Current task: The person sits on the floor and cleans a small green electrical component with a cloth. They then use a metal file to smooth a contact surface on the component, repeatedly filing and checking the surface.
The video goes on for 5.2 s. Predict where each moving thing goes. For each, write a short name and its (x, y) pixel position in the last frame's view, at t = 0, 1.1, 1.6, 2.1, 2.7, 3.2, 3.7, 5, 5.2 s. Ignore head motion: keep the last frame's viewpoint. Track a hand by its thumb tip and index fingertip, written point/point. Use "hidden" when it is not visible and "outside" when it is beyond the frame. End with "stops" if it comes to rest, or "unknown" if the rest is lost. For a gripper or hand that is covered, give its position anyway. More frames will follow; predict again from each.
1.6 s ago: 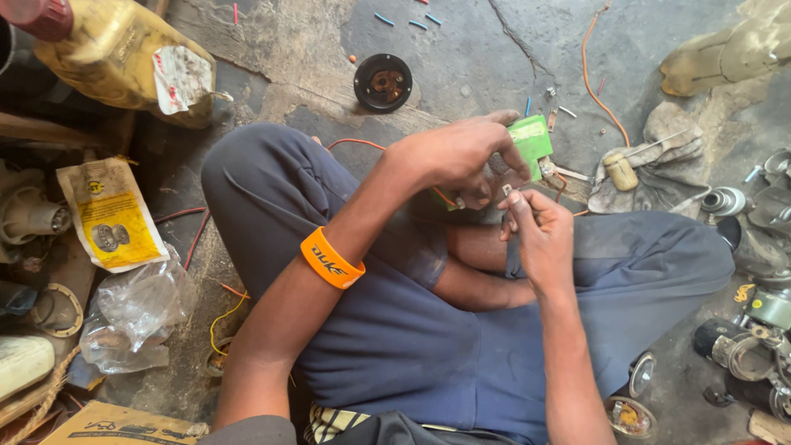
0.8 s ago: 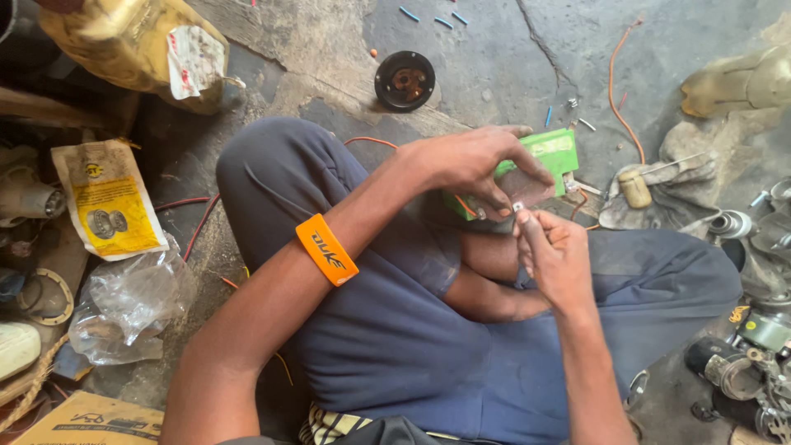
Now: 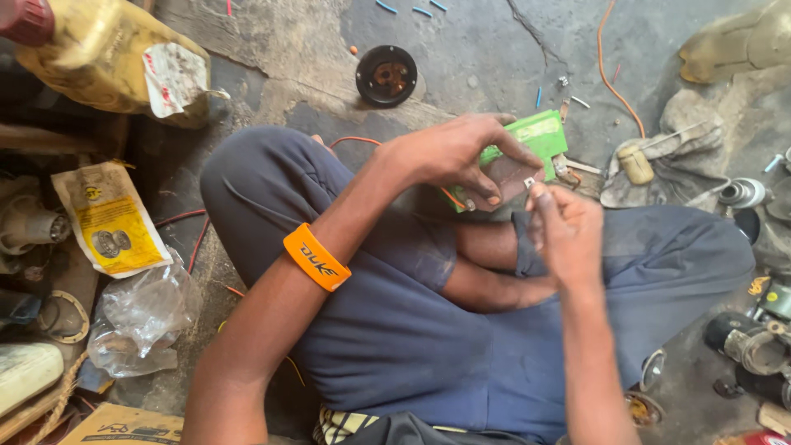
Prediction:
small metal contact strip: (530, 183) (529, 181) (511, 203) (529, 181) (519, 186) (492, 203) (529, 185) (516, 200) (524, 195)
right hand: (533, 194)/(523, 219) (533, 193)/(522, 222) (516, 202)/(514, 230) (530, 190)/(522, 218) (522, 193)/(513, 223) (495, 209)/(490, 238) (522, 194)/(512, 227) (517, 213)/(515, 203) (534, 210)/(524, 202)

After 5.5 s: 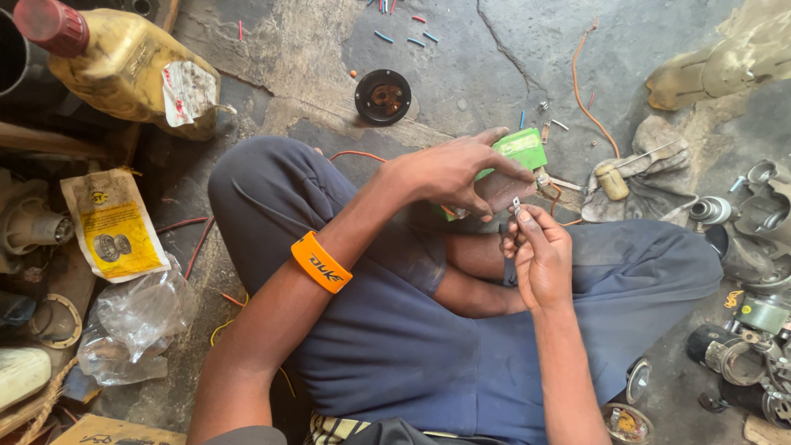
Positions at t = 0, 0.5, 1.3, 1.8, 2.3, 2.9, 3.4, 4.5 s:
small metal contact strip: (515, 204) (527, 188) (521, 198) (518, 207) (503, 212) (533, 194) (526, 198) (501, 202)
left hand: (480, 219)/(530, 178) (484, 213)/(530, 178) (489, 211)/(527, 168) (479, 232)/(537, 180) (495, 226)/(535, 181) (488, 215)/(537, 180) (486, 219)/(533, 186) (479, 218)/(531, 182)
right hand: (525, 216)/(516, 210) (534, 199)/(526, 198) (523, 207)/(515, 211) (522, 217)/(506, 220) (510, 218)/(500, 234) (532, 205)/(521, 226) (520, 207)/(511, 229) (508, 209)/(504, 231)

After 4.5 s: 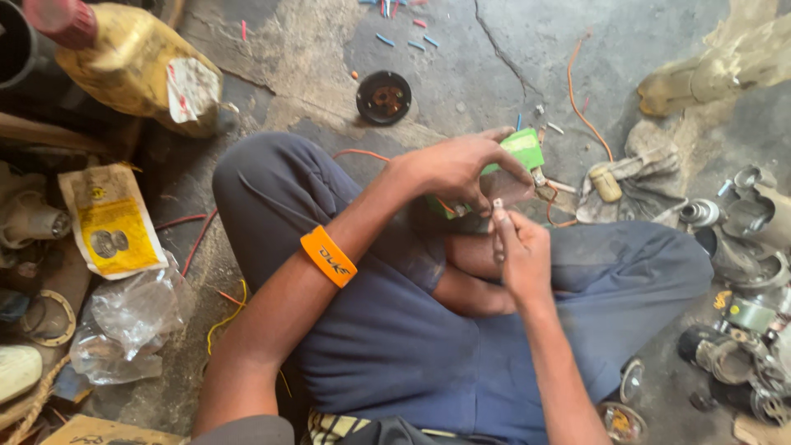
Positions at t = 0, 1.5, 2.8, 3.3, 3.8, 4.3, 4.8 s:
small metal contact strip: (498, 204) (533, 188) (496, 208) (504, 200) (509, 203) (518, 201) (519, 202)
right hand: (505, 211)/(501, 232) (527, 195)/(515, 221) (501, 213)/(498, 236) (505, 213)/(498, 232) (506, 218)/(495, 229) (513, 207)/(504, 236) (518, 206)/(508, 231)

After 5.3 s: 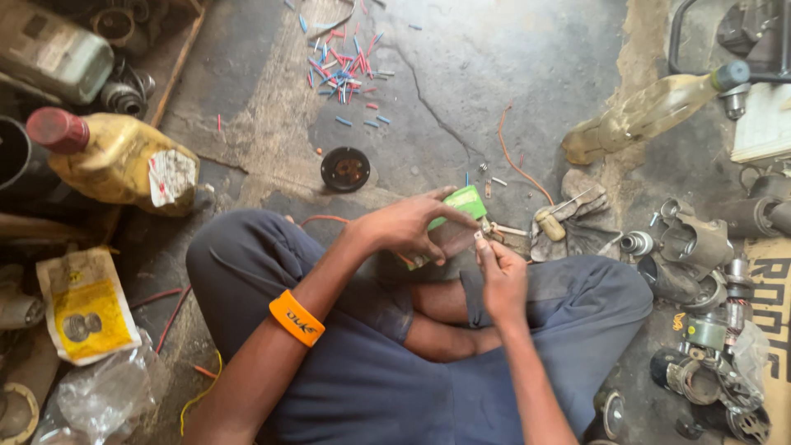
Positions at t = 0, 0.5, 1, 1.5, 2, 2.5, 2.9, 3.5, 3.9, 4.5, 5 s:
small metal contact strip: (478, 237) (483, 238) (451, 248) (643, 183) outside outside outside (546, 171) (473, 237) (467, 244) (458, 254)
left hand: (436, 265)/(475, 224) (433, 261)/(471, 221) (434, 261)/(475, 222) (432, 264)/(471, 219) (435, 261)/(472, 214) (437, 263)/(472, 214) (437, 263)/(472, 214) (445, 257)/(475, 215) (443, 264)/(468, 222) (453, 262)/(478, 221) (445, 265)/(480, 235)
right hand: (477, 245)/(476, 271) (482, 242)/(479, 268) (454, 250)/(457, 276) (643, 206)/(630, 234) outside/(753, 285) outside/(769, 328) outside/(769, 346) (565, 181)/(548, 220) (479, 247)/(476, 262) (470, 247)/(476, 272) (459, 261)/(457, 272)

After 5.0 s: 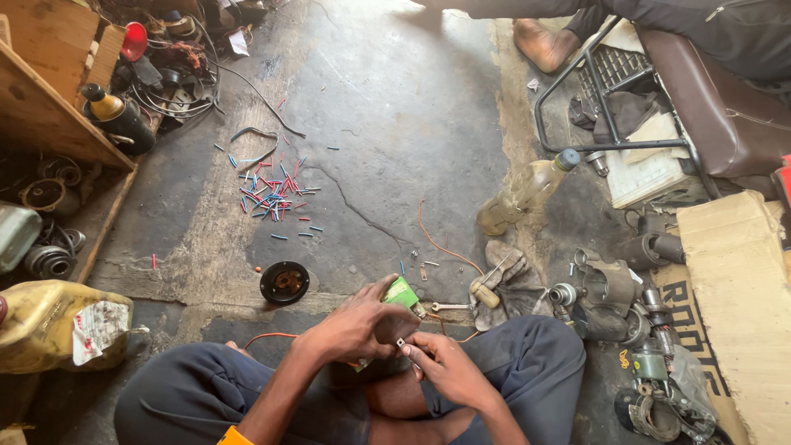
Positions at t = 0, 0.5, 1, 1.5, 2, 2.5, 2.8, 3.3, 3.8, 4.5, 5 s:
small metal contact strip: (402, 342) (402, 343) (394, 330) (397, 324) (408, 314) (418, 306) (422, 312) (396, 325) (403, 326) (393, 329) (405, 325)
left hand: (390, 358)/(416, 320) (394, 354)/(411, 306) (387, 349)/(407, 311) (396, 346)/(410, 301) (390, 348)/(408, 293) (379, 346)/(399, 305) (382, 345)/(401, 303) (378, 346)/(401, 304) stops
right hand: (404, 350)/(405, 361) (403, 345)/(403, 362) (405, 330)/(407, 351) (402, 329)/(407, 352) (405, 321)/(412, 348) (419, 318)/(420, 339) (426, 314)/(433, 338) (397, 331)/(411, 358) (402, 323)/(413, 351) stops

